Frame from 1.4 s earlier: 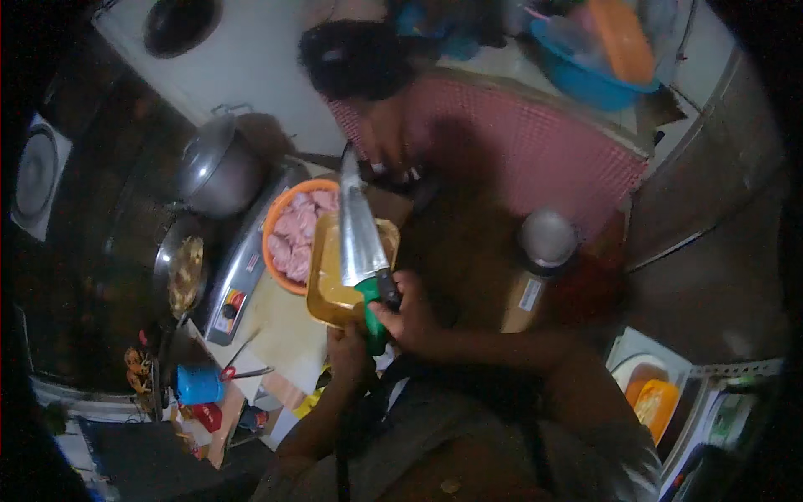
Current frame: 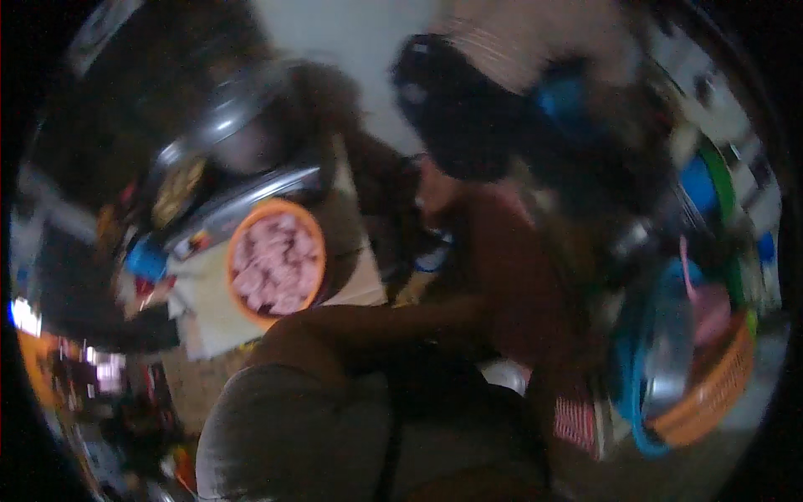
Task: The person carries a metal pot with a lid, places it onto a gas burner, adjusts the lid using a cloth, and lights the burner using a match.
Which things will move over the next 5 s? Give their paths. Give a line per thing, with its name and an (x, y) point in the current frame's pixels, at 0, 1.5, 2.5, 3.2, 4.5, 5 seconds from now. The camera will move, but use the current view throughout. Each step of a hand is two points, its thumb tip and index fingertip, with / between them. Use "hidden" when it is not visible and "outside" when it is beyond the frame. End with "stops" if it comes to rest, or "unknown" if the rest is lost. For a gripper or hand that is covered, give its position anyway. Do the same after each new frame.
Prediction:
metal pot with black-knobbed lid: hidden (177, 501) (177, 501) (177, 501) (146, 440) (116, 392)
left hand: (484, 305)/(486, 303) (265, 462)/(269, 465) (219, 492)/(225, 494) outside (160, 470)/(163, 472) (119, 411)/(123, 414)
right hand: (560, 315)/(577, 306) (213, 387)/(214, 385) (171, 422)/(175, 421) (157, 468)/(159, 468) (130, 415)/(135, 410) (110, 369)/(113, 362)

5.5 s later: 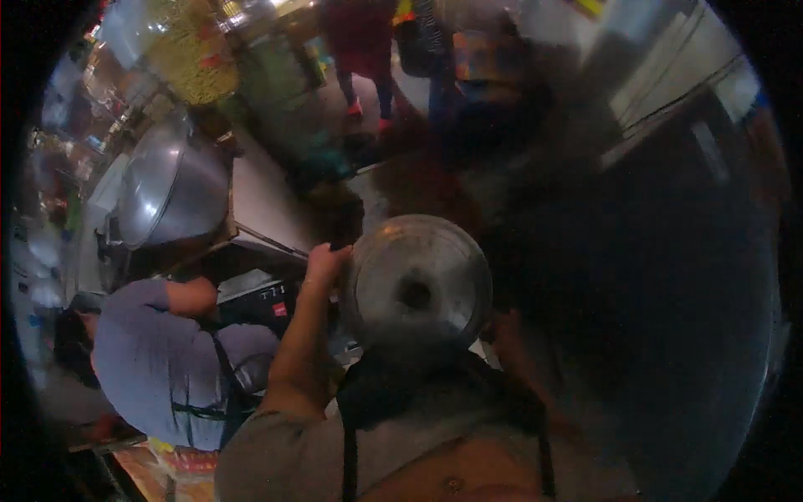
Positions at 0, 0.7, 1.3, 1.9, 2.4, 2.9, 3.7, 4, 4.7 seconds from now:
metal pot with black-knobbed lid: (418, 285) (361, 148) (382, 90) (375, 68) (383, 55) (398, 47) (354, 36) (348, 44) (359, 42)
left hand: (349, 253)/(337, 247) (312, 131)/(299, 142) (330, 84)/(325, 90) (329, 70)/(322, 80) (342, 47)/(337, 57) (365, 35)/(362, 43) (325, 40)/(321, 47) (315, 47)/(312, 57) (323, 43)/(318, 54)
right hand: (488, 320)/(487, 315) (428, 158)/(433, 163) (438, 104)/(450, 108) (425, 75)/(433, 75) (431, 64)/(439, 71) (443, 65)/(454, 70) (392, 32)/(396, 36) (388, 40)/(395, 43) (399, 41)/(405, 43)

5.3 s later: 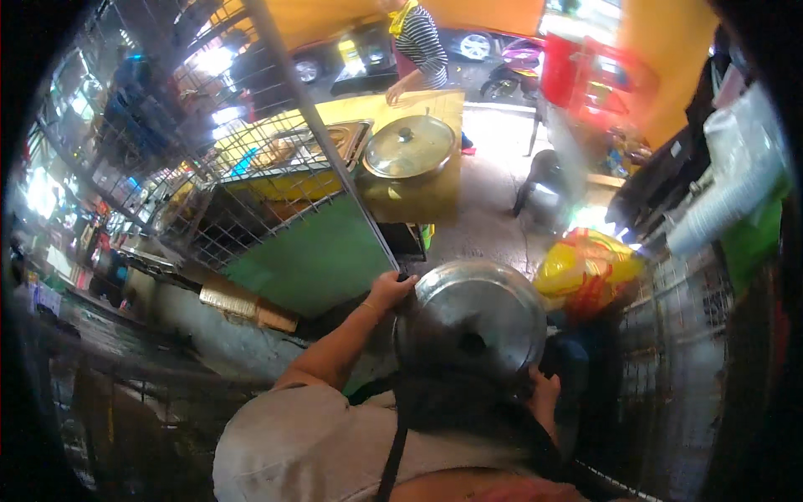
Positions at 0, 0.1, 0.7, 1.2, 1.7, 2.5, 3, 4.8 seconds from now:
metal pot with black-knobbed lid: (469, 329) (460, 310) (456, 275) (466, 273) (452, 267) (340, 281) (288, 293) (217, 343)
left hand: (416, 278)/(401, 286) (410, 261)/(396, 270) (416, 229)/(401, 236) (430, 222)/(418, 229) (405, 223)/(392, 231) (287, 294)/(285, 304) (257, 329)/(257, 343) (204, 386)/(206, 400)
right hand: (532, 366)/(538, 367) (524, 348)/(530, 353) (514, 310)/(516, 323) (524, 316)/(525, 326) (519, 295)/(524, 304) (390, 244)/(396, 250) (316, 240)/(323, 247) (224, 302)/(227, 304)

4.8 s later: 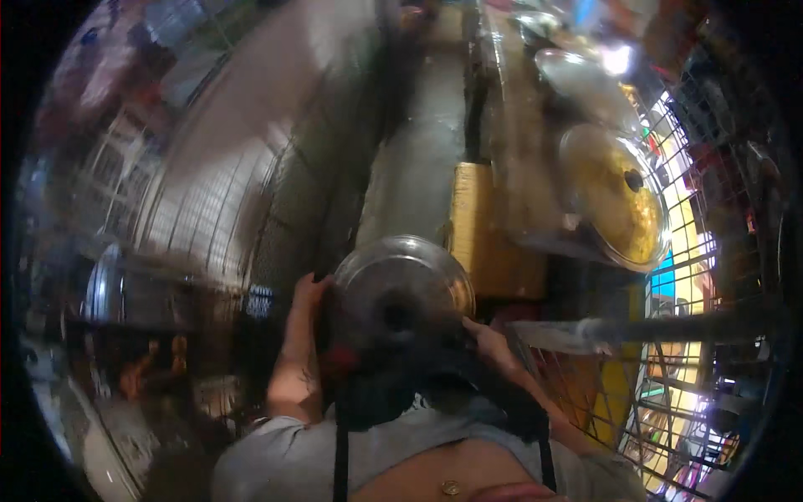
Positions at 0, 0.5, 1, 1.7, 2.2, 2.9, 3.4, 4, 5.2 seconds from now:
metal pot with black-knobbed lid: (401, 299) (393, 238) (406, 184) (433, 133) (450, 103) (445, 44) (449, 8) outside outside
left hand: (331, 272)/(313, 266) (345, 207)/(335, 211) (348, 169)/(348, 168) (405, 115)/(397, 118) (424, 83)/(415, 89) (428, 34)/(421, 37) (432, 3)/(425, 6) outside outside
right hand: (467, 317)/(465, 314) (445, 269)/(456, 273) (453, 212)/(460, 227) (468, 165)/(472, 177) (481, 133)/(479, 148) (476, 54)/(475, 57) (471, 13)/(473, 14) outside outside

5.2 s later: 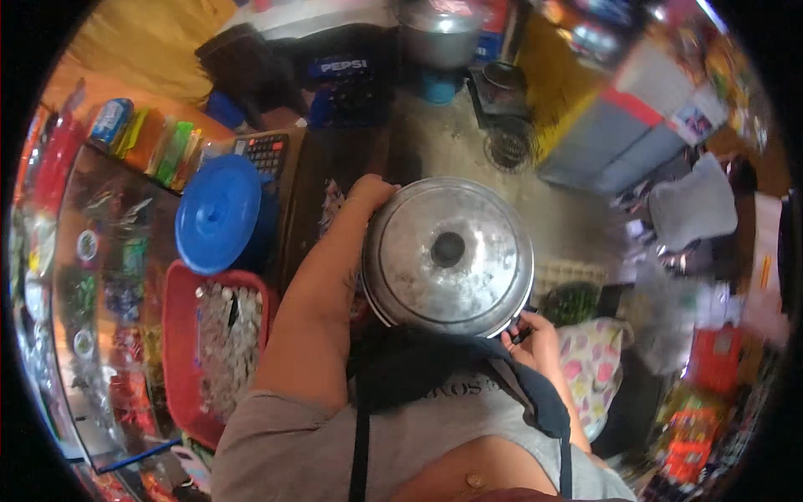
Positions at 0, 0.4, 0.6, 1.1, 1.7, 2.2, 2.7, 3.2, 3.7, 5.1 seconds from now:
metal pot with black-knobbed lid: (448, 259) (447, 170) (440, 127) (414, 67) (372, 69) (358, 82) (360, 72) (352, 64) stops
left hand: (402, 192)/(385, 185) (406, 110)/(392, 110) (397, 87)/(383, 90) (361, 52)/(347, 61) (328, 59)/(325, 70) (311, 92)/(309, 93) (323, 65)/(315, 63) (359, 60)/(357, 52) (358, 70)/(356, 62) (437, 99)/(440, 100)
right hand: (525, 313)/(525, 318) (521, 211)/(521, 215) (508, 149)/(509, 150) (480, 57)/(484, 59) (418, 57)/(422, 56) (397, 60)/(397, 60) (396, 68)/(395, 67) (395, 74)/(397, 78) (434, 109)/(438, 127) (426, 184)/(434, 197)

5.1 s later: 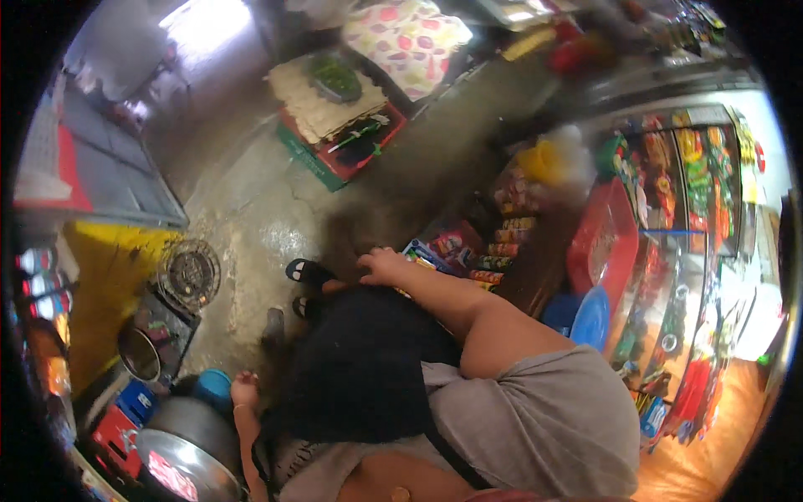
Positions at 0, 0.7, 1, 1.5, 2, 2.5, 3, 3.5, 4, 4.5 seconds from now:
maroon and dark blue cloth: hidden hidden hidden hidden (565, 9) (565, 9) (557, 14) (512, 39) (398, 125) (284, 226)
left hand: (254, 373)/(250, 370) (254, 284)/(246, 279) unknown
right hand: (367, 283)/(364, 267) (406, 249)/(409, 243) (432, 231)/(432, 225) (463, 208)/(462, 204) (501, 136)/(502, 136) (559, 18)/(566, 16) (557, 22)/(558, 24) (493, 71)/(493, 74) (410, 98)/(403, 98) (261, 188)/(260, 213)

